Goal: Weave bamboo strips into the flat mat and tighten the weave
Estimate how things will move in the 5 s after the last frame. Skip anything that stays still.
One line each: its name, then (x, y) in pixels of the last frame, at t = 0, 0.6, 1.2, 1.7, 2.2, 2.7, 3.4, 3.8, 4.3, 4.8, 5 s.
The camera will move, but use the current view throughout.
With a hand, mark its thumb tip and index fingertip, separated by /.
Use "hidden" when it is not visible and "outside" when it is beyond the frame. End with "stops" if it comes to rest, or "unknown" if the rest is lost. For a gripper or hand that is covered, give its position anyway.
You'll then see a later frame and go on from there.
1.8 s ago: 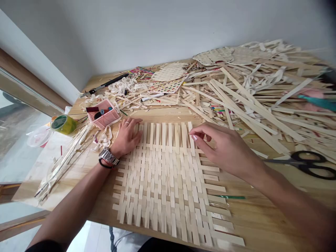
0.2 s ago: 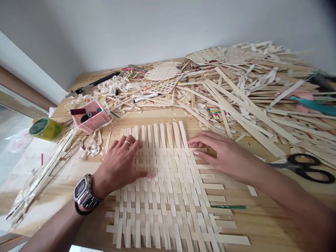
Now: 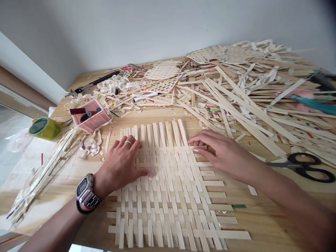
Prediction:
left hand: (152, 173)/(141, 150) (153, 175)/(141, 150) (153, 176)/(140, 150) (153, 174)/(140, 150) (153, 174)/(140, 151) (133, 136)/(134, 135) (125, 133)/(130, 129) (126, 133)/(131, 130) stops
right hand: (195, 146)/(191, 147) (195, 144)/(190, 147) (194, 144)/(187, 146) (193, 144)/(188, 147) (188, 150)/(189, 145) (193, 146)/(192, 149) (192, 146)/(193, 149) (192, 146)/(192, 149) (192, 151)/(194, 150) stops

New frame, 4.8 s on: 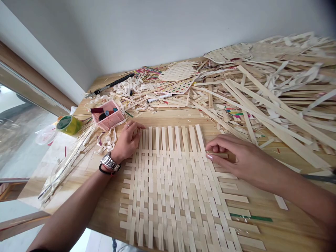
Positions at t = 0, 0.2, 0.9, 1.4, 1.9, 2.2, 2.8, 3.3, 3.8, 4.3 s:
flat pale bamboo strip: (176, 153) (176, 153) (176, 154) (177, 152) (179, 152) (181, 152) (187, 152) (201, 154) (198, 154) (195, 154)
left hand: (139, 133)/(144, 130) (139, 134)/(145, 130) (141, 136)/(146, 130) (139, 136)/(147, 129) (151, 158)/(151, 128) (152, 161)/(152, 128) (151, 161)/(153, 130) (149, 161)/(152, 131) (149, 162)/(154, 129) (151, 156)/(153, 129)
right hand: (208, 153)/(210, 153) (208, 153)/(210, 154) (207, 152)/(214, 156) (211, 153)/(219, 158) (211, 151)/(220, 156) (213, 154)/(221, 157) (223, 153)/(232, 157) (244, 155)/(254, 160) (220, 157)/(226, 157) (218, 157)/(226, 159)

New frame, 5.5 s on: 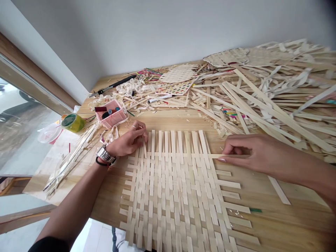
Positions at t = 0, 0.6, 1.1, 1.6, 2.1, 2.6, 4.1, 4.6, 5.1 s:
woven bamboo mat: (171, 188) (170, 190) (170, 190) (170, 191) (170, 191) (172, 190) (177, 184) stops
flat pale bamboo strip: (192, 155) (192, 158) (192, 158) (190, 158) (191, 158) (191, 156) (190, 148) stops
left hand: (142, 143)/(146, 143) (141, 146)/(144, 145) (142, 153)/(147, 147) (143, 153)/(144, 147) (142, 152)/(144, 147) (142, 152)/(147, 146) (147, 152)/(151, 132) (148, 150)/(149, 128) (147, 153)/(149, 129)
right hand: (215, 156)/(227, 159) (214, 159)/(230, 162) (215, 159)/(230, 162) (212, 160)/(229, 166) (212, 160)/(230, 165) (212, 160)/(226, 164) (215, 148)/(220, 152) (217, 146)/(220, 148) (216, 145)/(220, 149)

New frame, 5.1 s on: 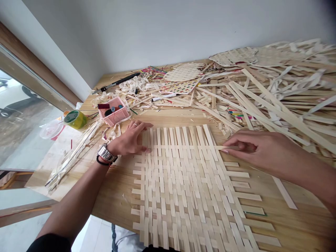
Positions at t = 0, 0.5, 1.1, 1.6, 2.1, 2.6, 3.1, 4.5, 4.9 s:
flat pale bamboo strip: (194, 147) (194, 146) (194, 147) (194, 147) (195, 148) (194, 147) (193, 146) (190, 146) (186, 144)
left hand: (150, 151)/(153, 128) (149, 149)/(148, 131) (150, 149)/(147, 131) (149, 149)/(148, 130) (149, 154)/(152, 132) (145, 154)/(149, 140) unknown
right hand: (222, 146)/(225, 149) (218, 147)/(225, 150) (219, 148)/(226, 150) (220, 148)/(226, 150) (221, 148)/(228, 150) (221, 147)/(225, 151) (229, 143)/(228, 147) (228, 148)/(227, 149) (225, 142)/(219, 143)

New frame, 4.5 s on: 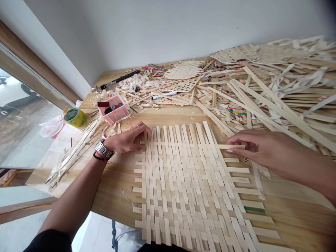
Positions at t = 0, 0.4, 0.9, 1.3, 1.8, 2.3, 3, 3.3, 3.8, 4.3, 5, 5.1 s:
woven bamboo mat: (182, 180) (184, 178) (180, 176) (186, 171) (176, 171) (177, 170) (177, 171) (177, 173) stops
flat pale bamboo strip: (190, 145) (186, 142) (182, 141) (185, 136) (180, 135) (180, 135) (182, 138) (182, 141) stops
left hand: (145, 150)/(150, 139) (146, 150)/(150, 138) (145, 141)/(150, 125) (152, 149)/(152, 124) (148, 143)/(147, 120) (158, 139)/(152, 129) (158, 138)/(154, 142) (158, 138)/(155, 143) (159, 140)/(157, 143) (161, 140)/(160, 144) (158, 140)/(158, 144) (157, 140)/(158, 144)
right hand: (227, 147)/(226, 148) (225, 140)/(219, 142) (222, 142)/(217, 145) (228, 136)/(219, 138) (222, 137)/(214, 138) (207, 152)/(210, 134) (208, 152)/(213, 141) (208, 153)/(217, 145) (209, 153)/(218, 146) stops

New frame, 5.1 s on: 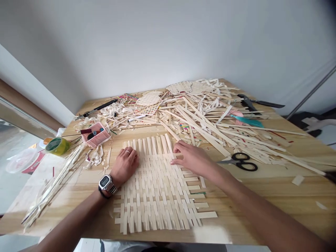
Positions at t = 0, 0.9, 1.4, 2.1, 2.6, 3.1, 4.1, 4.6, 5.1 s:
woven bamboo mat: (152, 182) (151, 181) (151, 182) (151, 174) (154, 165) (152, 164) stops
flat pale bamboo strip: (150, 156) (144, 152) stops
left hand: (135, 156)/(136, 159) (122, 192)/(124, 175) (122, 202)/(119, 177) (127, 213)/(123, 181) (128, 194)/(125, 170) (126, 187)/(123, 172) (127, 173)/(123, 166) (127, 179)/(122, 169) (125, 179)/(125, 162)
right hand: (173, 160)/(177, 155) (190, 170)/(189, 166) (189, 186)/(181, 171) (187, 176)/(181, 167) (190, 171)/(188, 167) (187, 168)/(187, 165) (165, 153)/(163, 156) (163, 158)/(162, 159) (164, 158)/(162, 160)

